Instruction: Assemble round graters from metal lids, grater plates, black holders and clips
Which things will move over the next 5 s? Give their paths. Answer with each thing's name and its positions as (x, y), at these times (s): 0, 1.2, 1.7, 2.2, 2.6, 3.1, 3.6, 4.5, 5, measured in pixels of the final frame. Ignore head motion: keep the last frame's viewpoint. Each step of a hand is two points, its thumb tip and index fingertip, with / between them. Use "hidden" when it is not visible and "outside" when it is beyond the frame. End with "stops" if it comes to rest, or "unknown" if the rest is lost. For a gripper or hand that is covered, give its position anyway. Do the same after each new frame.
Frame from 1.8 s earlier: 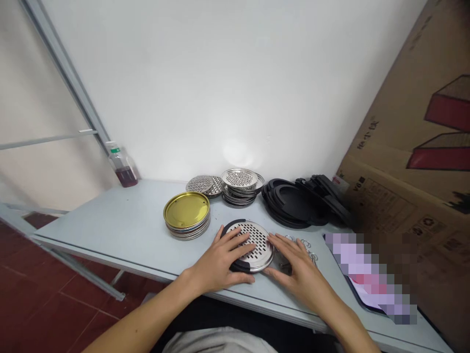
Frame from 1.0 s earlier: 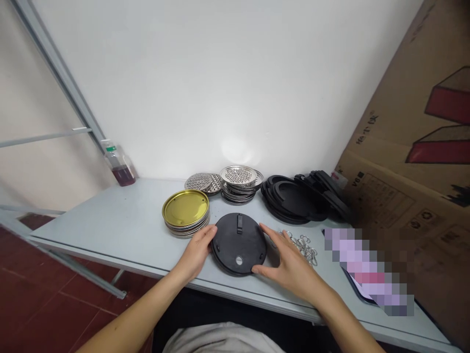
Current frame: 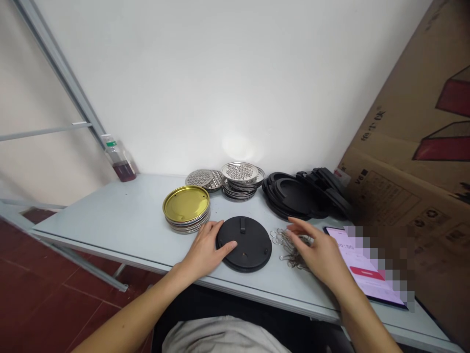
small metal ring clip: hidden hidden hidden (279, 232) hidden hidden hidden (244, 232) (245, 233)
left hand: (232, 242)/(226, 221) (277, 239)/(277, 239) (280, 241)/(276, 236) (279, 232)/(281, 231) (252, 234)/(254, 235) (243, 237)/(246, 236) (242, 239)/(246, 238) (246, 234)/(246, 235) (250, 235)/(248, 240)
right hand: (289, 234)/(287, 222) (294, 243)/(288, 244) (290, 248)/(288, 253) (281, 249)/(279, 254) (292, 255)/(276, 247) (289, 256)/(277, 251) (288, 255)/(277, 253) (258, 238)/(252, 242) (258, 242)/(247, 231)

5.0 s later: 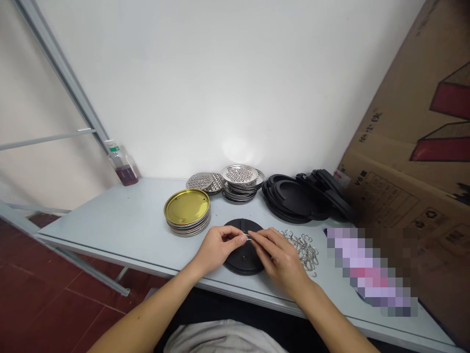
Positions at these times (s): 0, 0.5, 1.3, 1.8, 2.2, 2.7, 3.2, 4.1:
left hand: (249, 237)/(248, 242) (250, 239)/(250, 242) (247, 238)/(249, 235) (246, 239)/(248, 237) (247, 239)/(250, 231) (249, 243)/(253, 234) (251, 245)/(255, 237) (249, 240)/(252, 236)
right hand: (258, 244)/(246, 233) (259, 246)/(245, 232) (260, 241)/(250, 234) (258, 241)/(251, 238) (258, 241)/(250, 239) (258, 242)/(250, 245) (257, 243)/(250, 251) (252, 245)/(250, 243)

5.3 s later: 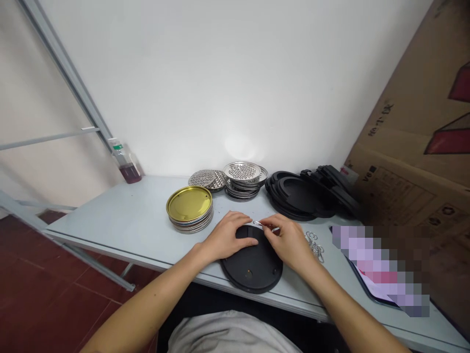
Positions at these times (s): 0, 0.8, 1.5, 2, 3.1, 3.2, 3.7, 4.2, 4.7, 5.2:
left hand: (257, 242)/(255, 222) (242, 225)/(251, 224) (242, 226)/(251, 224) (242, 228)/(250, 228) (245, 228)/(255, 229) (245, 228)/(255, 227) (254, 253)/(253, 221) (249, 247)/(252, 222) (248, 246)/(252, 223) (244, 239)/(253, 228)
right hand: (266, 225)/(258, 225) (258, 227)/(250, 227) (259, 228)/(248, 228) (258, 229)/(249, 230) (260, 231)/(254, 234) (260, 231)/(254, 233) (261, 231)/(252, 226) (262, 231)/(254, 226) (262, 231)/(255, 225) (265, 224)/(261, 217)

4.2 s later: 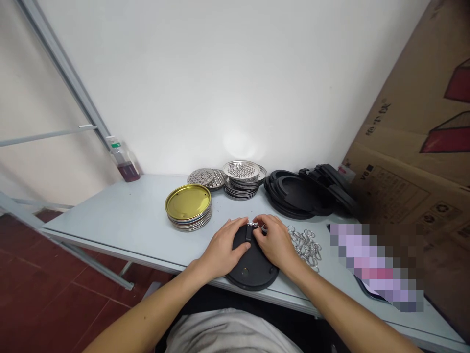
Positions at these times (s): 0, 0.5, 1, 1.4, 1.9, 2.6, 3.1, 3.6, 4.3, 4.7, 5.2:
round grater with black holder: (250, 257) (250, 257) (248, 253) (250, 254) (255, 245) (245, 230) (250, 232) (250, 232) (252, 233) (252, 231) (256, 231)
small metal ring clip: (251, 224) (253, 224) (259, 225) (259, 222) (267, 219) hidden hidden hidden hidden hidden hidden
metal hook clip: (256, 225) (258, 224) (264, 222) (262, 218) (269, 212) hidden hidden hidden hidden hidden hidden
left hand: (248, 244)/(251, 220) (247, 243)/(251, 221) (243, 236)/(252, 226) (276, 301)/(270, 243) (253, 276)/(270, 240) (232, 224)/(231, 210) (231, 216)/(237, 215) (229, 206)/(242, 210) (230, 209)/(240, 211) (230, 206)/(243, 211) (246, 266)/(240, 224)
right hand: (260, 228)/(253, 223) (261, 229)/(254, 223) (264, 222)/(260, 214) (267, 217)/(264, 211) (280, 210)/(277, 203) (268, 213)/(268, 205) (266, 212)/(256, 212) (270, 205)/(257, 211) (268, 208)/(259, 213) (268, 206)/(258, 210) (271, 208)/(266, 211)

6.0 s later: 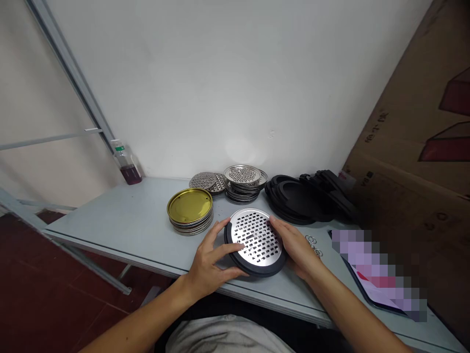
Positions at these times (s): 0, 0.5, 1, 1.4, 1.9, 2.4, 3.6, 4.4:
round grater with black holder: (256, 241) (219, 201) (153, 185) (166, 177) (169, 190) (170, 190) hidden (171, 190)
gold metal lid: (189, 206) (189, 206) (189, 206) (189, 206) (189, 206) (189, 206) (206, 209) (249, 249)
left hand: (244, 270)/(242, 248) (209, 229)/(202, 210) (150, 194)/(141, 190) (166, 186)/(159, 181) (166, 200)/(161, 195) (162, 196)/(163, 192) (188, 192)/(188, 195) (227, 233)/(228, 234)
right hand: (268, 217)/(261, 219) (266, 226)/(265, 216) (254, 252)/(253, 242) (254, 252)/(254, 241) (255, 253)/(254, 239) (253, 264)/(254, 236) (263, 249)/(259, 231) (275, 242)/(265, 241)

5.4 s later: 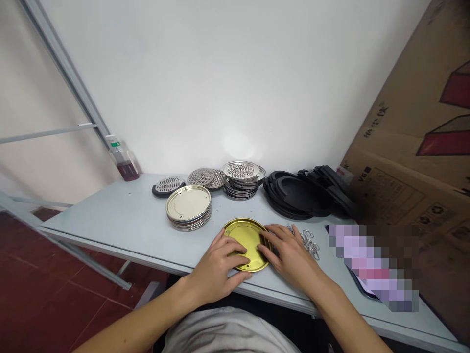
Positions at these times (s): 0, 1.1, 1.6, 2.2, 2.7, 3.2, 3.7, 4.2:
perforated steel grater plate: (202, 176) (202, 176) (202, 176) (203, 172) (245, 234) (249, 249) (247, 241) (246, 241)
left hand: (252, 275)/(254, 265) (241, 236)/(243, 226) (216, 182)/(202, 167) (214, 177)/(198, 163) (249, 265)/(253, 218) (254, 282)/(263, 231) (248, 269)/(257, 222) (237, 279)/(237, 226)
right hand: (263, 245)/(259, 236) (263, 245)/(259, 236) (262, 244)/(259, 233) (262, 244)/(259, 230) (275, 233)/(270, 220) (274, 234)/(266, 222) (270, 236)/(262, 225) (266, 242)/(256, 229)

